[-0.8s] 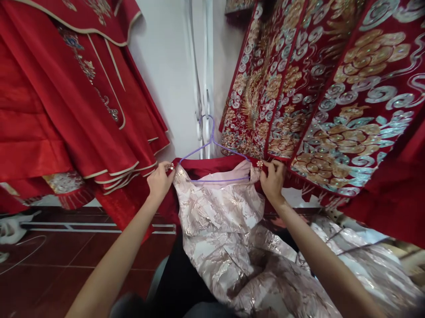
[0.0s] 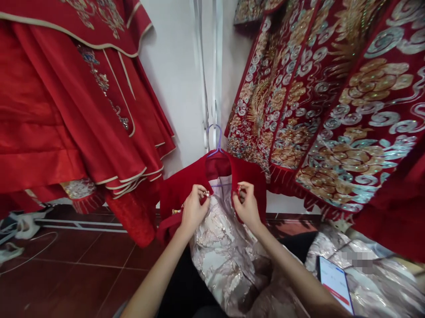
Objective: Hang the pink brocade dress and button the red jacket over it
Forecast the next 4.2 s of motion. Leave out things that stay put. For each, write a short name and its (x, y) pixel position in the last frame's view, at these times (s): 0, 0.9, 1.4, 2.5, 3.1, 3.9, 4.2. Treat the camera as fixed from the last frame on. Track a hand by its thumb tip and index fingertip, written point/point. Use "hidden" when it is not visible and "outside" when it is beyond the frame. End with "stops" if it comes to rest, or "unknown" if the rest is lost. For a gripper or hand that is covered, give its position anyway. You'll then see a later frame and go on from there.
red jacket with flower buttons: (209, 177) (223, 189) (222, 188) (221, 186) (219, 196) (222, 204) (223, 204)
left hand: (206, 198)/(205, 191) (216, 198)/(216, 196) (215, 198)/(215, 196) (221, 200)/(222, 198) (192, 225)/(192, 218) (212, 232)/(211, 230) (201, 223)/(196, 215)
right hand: (235, 193)/(238, 184) (223, 198)/(220, 193) (225, 197)/(221, 192) (221, 196)/(222, 186) (251, 212)/(253, 209) (207, 220)/(205, 212) (207, 221)/(204, 214)

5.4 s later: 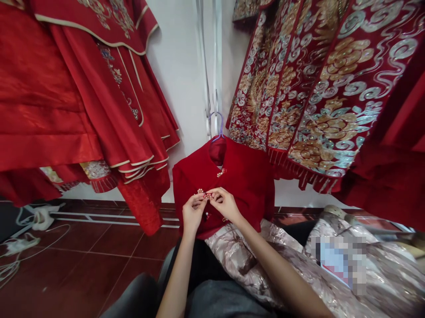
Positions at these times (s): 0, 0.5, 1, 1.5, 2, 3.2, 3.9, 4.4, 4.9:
left hand: (206, 200)/(203, 195) (202, 197)/(202, 195) (206, 221)/(207, 214) (213, 231)/(214, 222) (213, 225)/(212, 221) (214, 224)/(214, 222) (216, 223)/(213, 223) (220, 224)/(214, 224) (204, 193)/(206, 193)
right hand: (210, 199)/(207, 194) (208, 194)/(207, 193) (229, 213)/(228, 212) (223, 223)/(224, 219) (216, 220)/(215, 219) (220, 217)/(218, 214) (219, 224)/(215, 220) (220, 224)/(217, 220) (237, 214)/(232, 210)

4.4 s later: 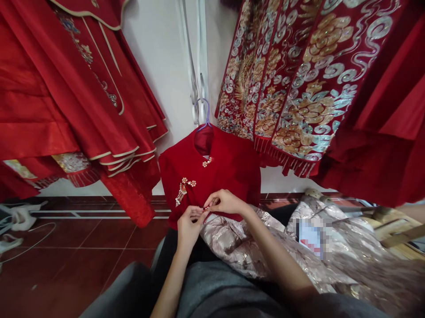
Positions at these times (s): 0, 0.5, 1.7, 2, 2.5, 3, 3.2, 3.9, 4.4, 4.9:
pink brocade dress: (231, 242) (231, 242) (231, 242) (231, 242) (231, 242) (231, 242) (231, 242) (221, 208) stops
red jacket with flower buttons: (210, 177) (210, 175) (215, 179) (211, 176) (209, 144) (211, 140) (212, 140) (173, 194) stops
left hand: (207, 211)/(202, 212) (192, 183)/(194, 182) (213, 162)/(214, 164) (212, 163)/(213, 163) (181, 158)/(180, 167) (178, 149)/(176, 150) (182, 150)/(176, 152) (172, 144)/(169, 155) (173, 146)/(173, 155) (169, 166)/(170, 172)
right hand: (208, 211)/(205, 207) (223, 200)/(219, 197) (231, 196)/(229, 193) (213, 158)/(211, 149) (228, 161)/(233, 149) (240, 144)/(245, 137) (240, 142)/(246, 136) (249, 147)/(245, 151) (252, 139)/(250, 139) (252, 170)/(252, 171)

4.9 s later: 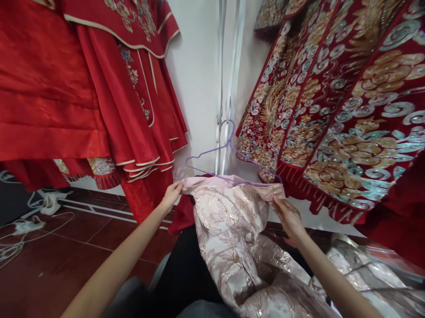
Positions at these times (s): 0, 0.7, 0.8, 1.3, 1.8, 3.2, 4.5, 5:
purple wire hanger: (228, 156) (228, 156) (228, 156) (228, 156) (228, 156) (228, 156) (228, 156) (242, 152)
left hand: (186, 181)/(185, 188) (195, 162)/(196, 167) (196, 162)/(197, 167) (196, 163)/(197, 168) (199, 166)/(200, 171) (184, 158)/(184, 165) (184, 172)/(185, 171) (204, 156)/(204, 154)
right hand: (274, 201)/(274, 201) (291, 196)/(287, 196) (289, 199)/(285, 197) (283, 185)/(284, 184) (266, 169)/(270, 173) (273, 166)/(275, 173) (272, 166)/(270, 167) (278, 167)/(272, 167)

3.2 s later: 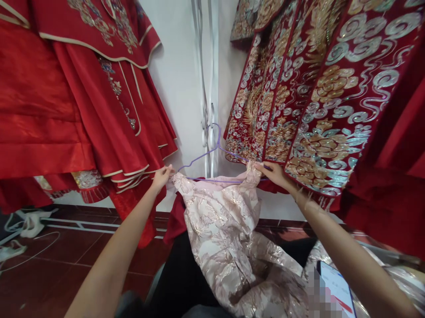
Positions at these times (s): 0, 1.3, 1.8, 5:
red jacket with flower buttons: (177, 219) (177, 219) (177, 219) (214, 173)
left hand: (174, 165)/(175, 171) (175, 178)/(176, 177) (193, 161)/(193, 159) (176, 162)/(177, 164)

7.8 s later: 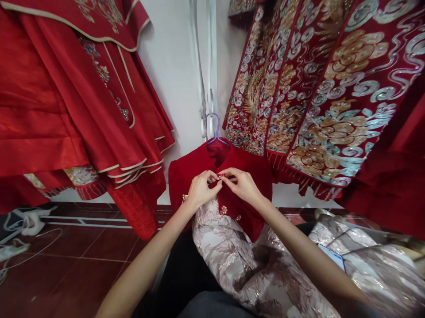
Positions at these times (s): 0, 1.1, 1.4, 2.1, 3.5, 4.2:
red jacket with flower buttons: (220, 172) (220, 183) (220, 186) stops
left hand: (219, 183)/(218, 180) (209, 219)/(207, 214) (225, 205)/(224, 200) (203, 196)/(207, 200) (201, 197)/(200, 192) (194, 200)/(193, 192)
right hand: (223, 178)/(218, 176) (230, 214)/(231, 209) (234, 201)/(239, 194) (208, 197)/(207, 191) (203, 194)/(204, 193) (210, 199)/(207, 197)

